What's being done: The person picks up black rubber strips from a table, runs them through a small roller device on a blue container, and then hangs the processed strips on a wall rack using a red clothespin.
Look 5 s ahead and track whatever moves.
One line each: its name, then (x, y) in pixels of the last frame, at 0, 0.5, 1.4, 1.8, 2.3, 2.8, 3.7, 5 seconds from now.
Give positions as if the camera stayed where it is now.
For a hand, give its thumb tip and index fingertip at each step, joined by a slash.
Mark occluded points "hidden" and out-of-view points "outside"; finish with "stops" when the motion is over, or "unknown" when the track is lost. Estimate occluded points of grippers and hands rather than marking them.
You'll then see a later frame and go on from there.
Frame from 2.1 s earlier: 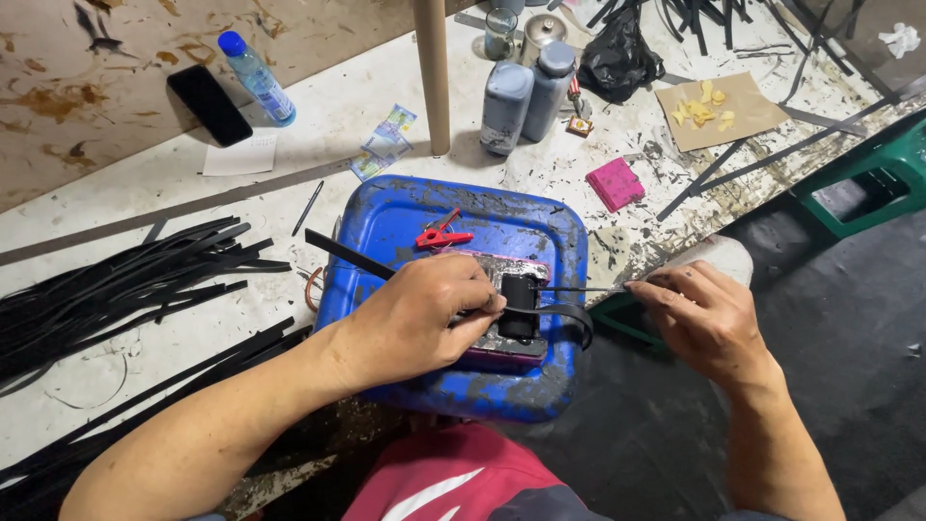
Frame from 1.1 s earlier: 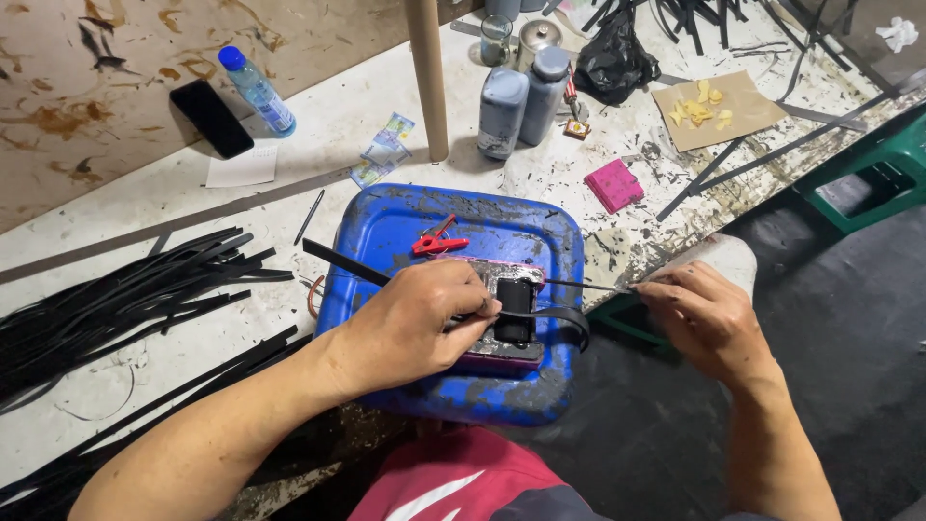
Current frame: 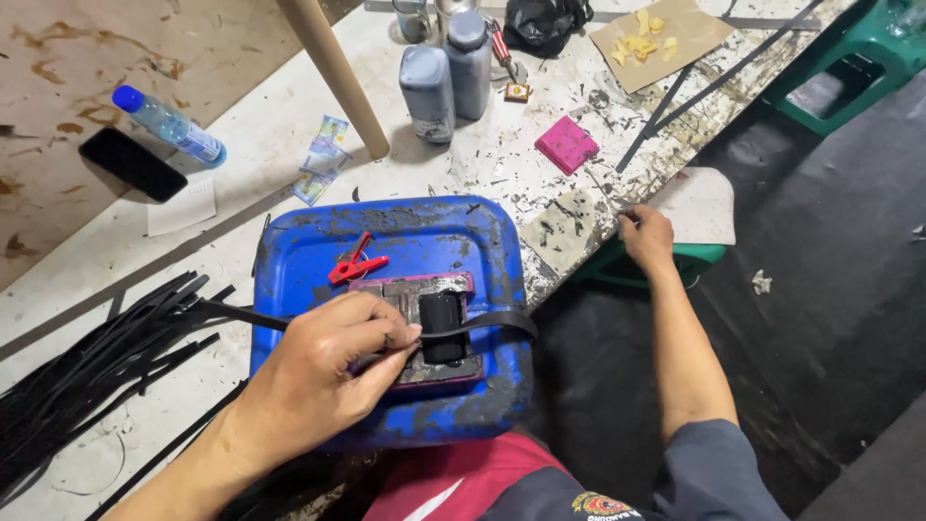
long black rubber strip: (485, 321) (477, 320) (454, 333) (441, 332) (444, 333) (446, 331) (518, 334) (607, 438)
thin metal stick: (603, 195) (581, 166) stops
left hand: (415, 343)/(404, 350) (417, 338)/(399, 350) (416, 335)/(417, 341) (419, 334)/(422, 340) (418, 332)/(420, 339) (420, 333)/(422, 338) (441, 325)/(464, 327) (462, 461)/(434, 471)
right hand: (621, 218)/(619, 215) (596, 169)/(599, 164) (475, 330)/(482, 327) (449, 335)/(453, 331) (459, 332)/(460, 332) (458, 335)/(461, 334) (538, 333)/(545, 328) (637, 394)/(650, 405)

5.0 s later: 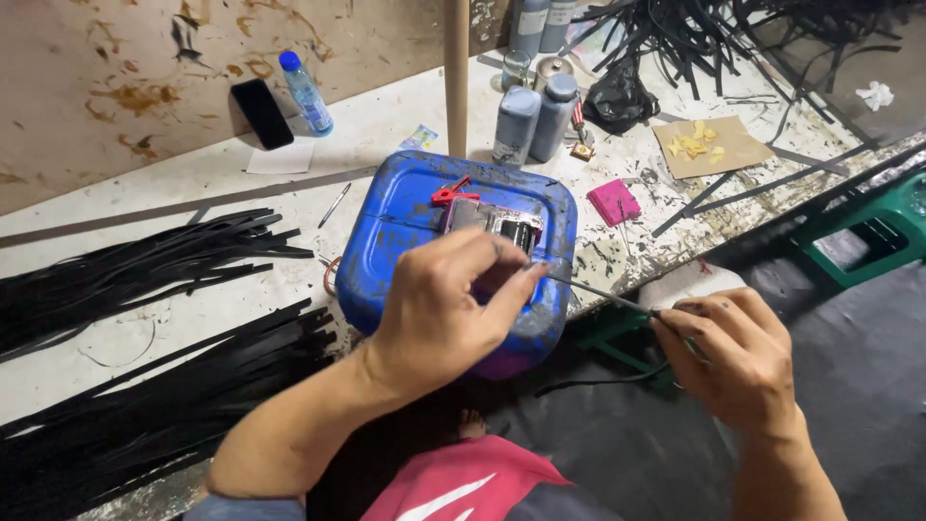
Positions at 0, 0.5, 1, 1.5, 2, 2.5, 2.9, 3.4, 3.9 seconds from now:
long black rubber strip: (637, 308) (523, 448) outside outside outside outside outside outside outside
left hand: (542, 268)/(520, 271) (445, 441)/(437, 466) outside outside outside outside outside unknown
right hand: (657, 316)/(666, 324) (544, 455)/(554, 460) outside outside outside outside outside outside outside

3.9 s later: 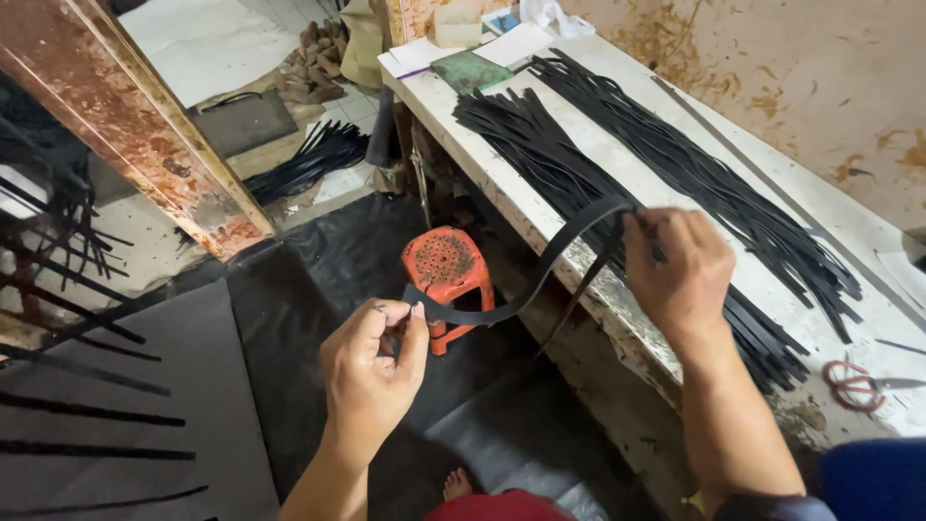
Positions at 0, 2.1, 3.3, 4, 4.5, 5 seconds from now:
long black rubber strip: (593, 214) outside outside outside outside outside
left hand: (417, 310)/(409, 332) outside outside outside outside outside
right hand: (631, 214)/(635, 224) outside outside outside outside outside

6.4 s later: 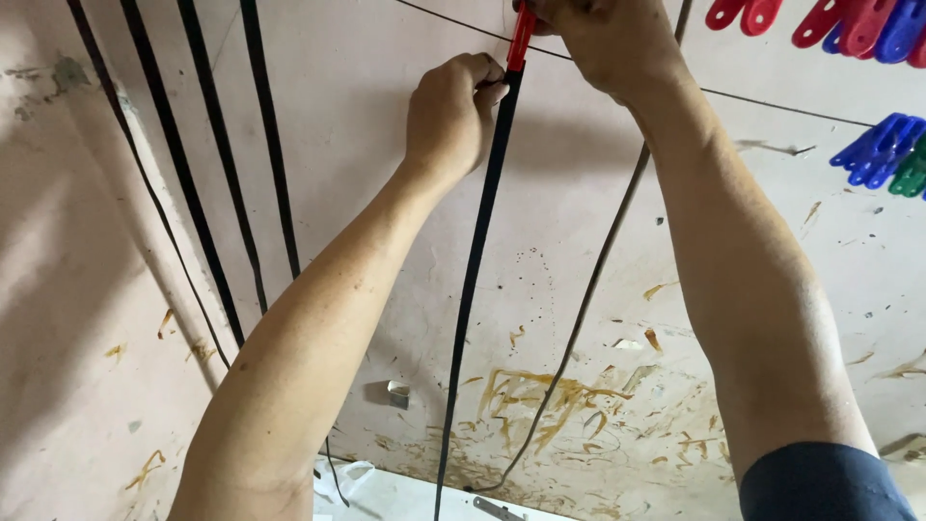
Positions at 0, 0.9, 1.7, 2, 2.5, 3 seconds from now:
long black rubber strip: (472, 275) (401, 255) (343, 228) (346, 236) (293, 252) (241, 365)
red clothespin: (521, 36) (414, 15) hidden hidden hidden hidden
left hand: (497, 86)/(501, 98) (422, 192)/(409, 175) (361, 260)/(347, 227) (356, 277)/(341, 241) (314, 390)/(309, 334) outside
right hand: outside/(540, 18) (451, 17)/(449, 33) (384, 49)/(379, 62) (385, 48)/(377, 62) (335, 283)/(321, 292) outside

